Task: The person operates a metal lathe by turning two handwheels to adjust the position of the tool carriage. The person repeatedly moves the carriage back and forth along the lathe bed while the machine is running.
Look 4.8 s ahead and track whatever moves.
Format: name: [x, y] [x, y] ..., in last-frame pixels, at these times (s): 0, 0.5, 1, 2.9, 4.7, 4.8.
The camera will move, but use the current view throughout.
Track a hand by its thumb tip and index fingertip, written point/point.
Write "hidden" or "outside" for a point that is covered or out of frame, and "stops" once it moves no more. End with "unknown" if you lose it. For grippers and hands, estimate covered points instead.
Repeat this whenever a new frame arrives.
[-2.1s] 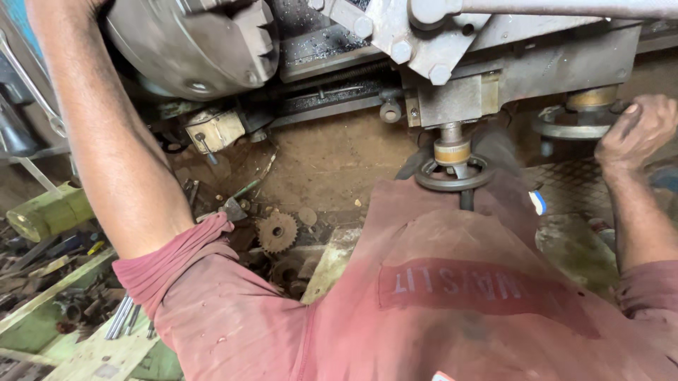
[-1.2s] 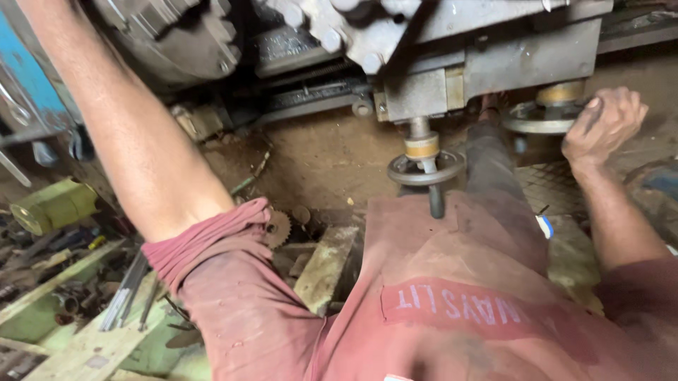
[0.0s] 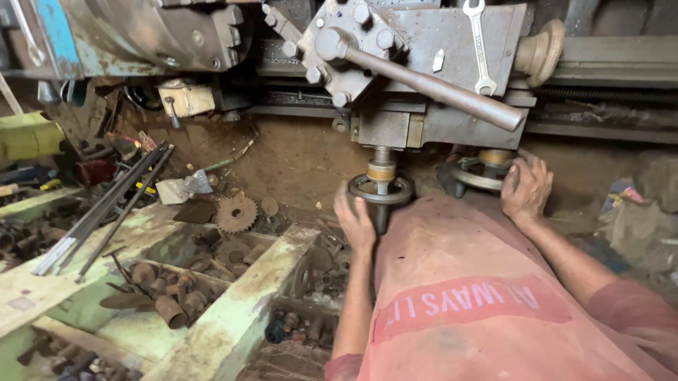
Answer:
steel cross-slide handwheel with brass dial: [380, 188] [385, 185] [386, 180] [396, 177] [383, 187] [383, 187]
large steel carriage handwheel: [487, 175] [490, 165] [490, 159] [259, 343] [504, 166] [505, 166]
left hand: [362, 194]/[343, 180] [405, 190]/[369, 169] [403, 188]/[377, 165] [405, 177]/[397, 154] outside [217, 6]/[152, 6]
right hand: [512, 168]/[513, 162] [514, 147]/[522, 144] [527, 146]/[526, 147] outside [481, 172]/[504, 161] [482, 172]/[506, 161]

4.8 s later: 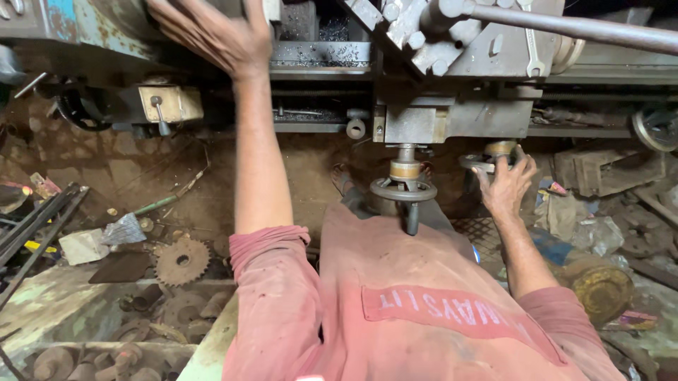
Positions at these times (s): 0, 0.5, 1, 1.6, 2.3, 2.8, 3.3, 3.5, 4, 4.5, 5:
round metal lathe chuck: [196, 23] hidden hidden hidden [245, 32] stops
switch lever with dark knob: [161, 117] [161, 117] [161, 117] [161, 117] [157, 115] [139, 108] [139, 115] stops
left hand: outside [362, 120]/[330, 93] outside [264, 201]/[253, 192] [142, 124]/[139, 127] [94, 95]/[86, 93] [365, 201]/[362, 196] [405, 200]/[408, 207] [367, 196]/[361, 204] [373, 205]/[365, 208] [421, 186]/[405, 199]
right hand: [476, 170]/[496, 158] [475, 164]/[501, 146] [475, 164]/[493, 142] [481, 173]/[486, 154] [488, 177]/[500, 157] [488, 179]/[508, 158] [503, 182]/[507, 162] [501, 181]/[499, 166] [497, 181]/[491, 167] [501, 178]/[496, 166] [500, 181]/[496, 171]

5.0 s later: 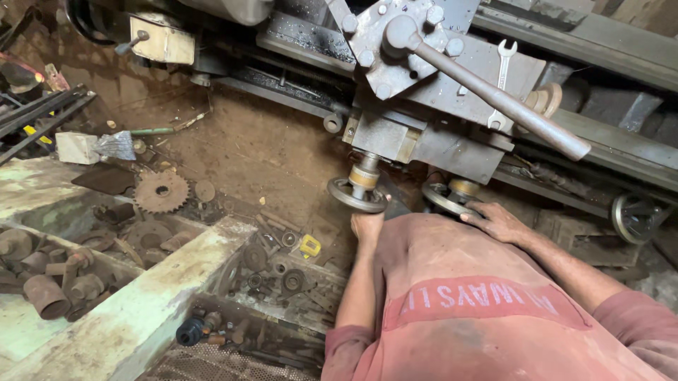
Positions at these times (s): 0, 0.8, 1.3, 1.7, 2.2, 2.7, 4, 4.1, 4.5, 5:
left hand: [389, 197]/[372, 204] [328, 193]/[347, 170] [375, 210]/[341, 179] [386, 207]/[352, 187] [381, 192]/[362, 181] [390, 201]/[362, 195] [381, 199]/[379, 199] [380, 196]/[380, 197] [393, 187]/[385, 194] [382, 181]/[366, 184]
right hand: [463, 217]/[466, 207] [464, 216]/[468, 203] [464, 213]/[468, 202] [454, 208]/[464, 193] [331, 201]/[331, 192] [331, 186]/[328, 181] [344, 191]/[327, 167] [333, 181]/[332, 162] [335, 179]/[331, 174] [336, 184]/[331, 178]

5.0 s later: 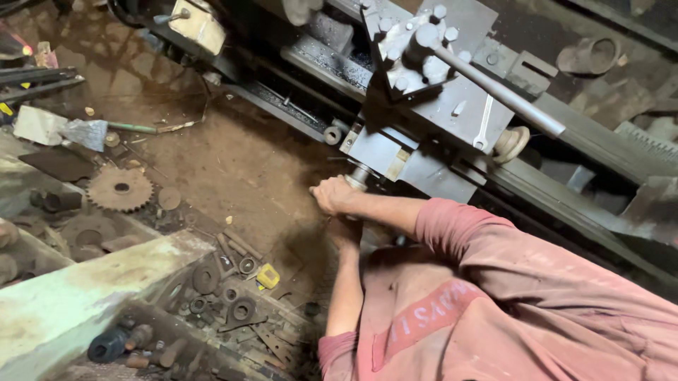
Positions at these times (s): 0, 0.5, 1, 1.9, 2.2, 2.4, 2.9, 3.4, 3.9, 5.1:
left hand: [362, 208]/[346, 210] [323, 194]/[337, 198] [320, 187]/[337, 181] [351, 219]/[323, 192] [351, 216]/[328, 196] [359, 215]/[336, 206] [373, 213]/[360, 202] [360, 220]/[353, 218] [360, 221]/[352, 216] [328, 198]/[320, 193]
right hand: [320, 200]/[316, 195] [334, 219]/[323, 203] [357, 225]/[342, 218] [379, 221]/[364, 206] [344, 210]/[333, 194] [313, 202]/[312, 190] [309, 201]/[316, 190] [315, 196]/[317, 192] [318, 208]/[316, 200] [324, 214]/[319, 204]

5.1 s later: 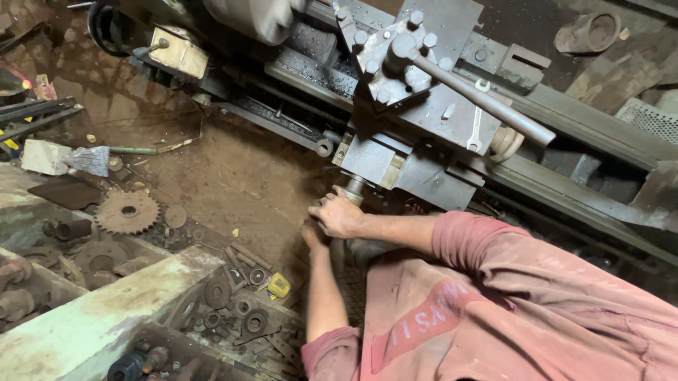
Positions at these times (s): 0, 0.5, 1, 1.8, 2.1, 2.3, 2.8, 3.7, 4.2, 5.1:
left hand: [328, 207]/[320, 202] [328, 217]/[327, 220] [356, 233]/[345, 237] [362, 220]/[349, 222] [350, 208]/[337, 208] [336, 205]/[334, 204] [315, 207]/[330, 195] [333, 222]/[329, 202] [334, 220]/[330, 197] [334, 218]/[324, 191]
right hand: [324, 225]/[318, 215] [363, 237]/[345, 236] [376, 236]/[360, 223] [321, 222]/[320, 214] [324, 223]/[320, 216] [324, 226]/[321, 216] [337, 231]/[319, 209] [452, 250]/[451, 252] [445, 244]/[449, 253] [443, 241]/[446, 247]

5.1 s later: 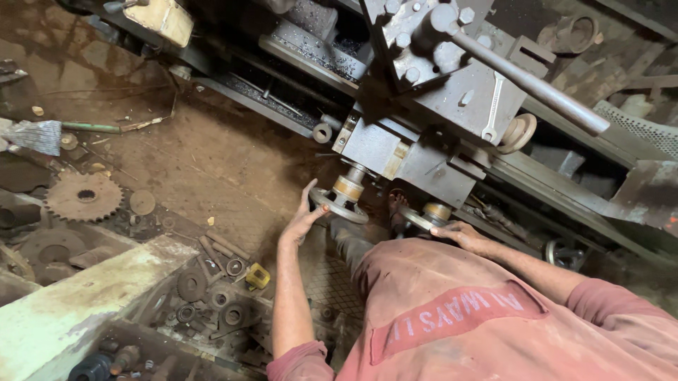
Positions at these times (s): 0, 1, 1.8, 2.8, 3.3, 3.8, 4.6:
large steel carriage handwheel: [426, 223] [423, 221] [426, 220] [412, 218] hidden hidden hidden
left hand: [327, 207]/[315, 179] [327, 203]/[311, 179] [328, 204]/[310, 178] [314, 212]/[308, 209] [310, 210]/[294, 188] [320, 196]/[312, 191] [361, 215]/[338, 213]
right hand: [434, 232]/[435, 237] [429, 241]/[414, 216] [438, 228]/[413, 207] [415, 222]/[390, 203] [363, 216]/[329, 201] [338, 214]/[312, 190] [299, 194]/[297, 183]

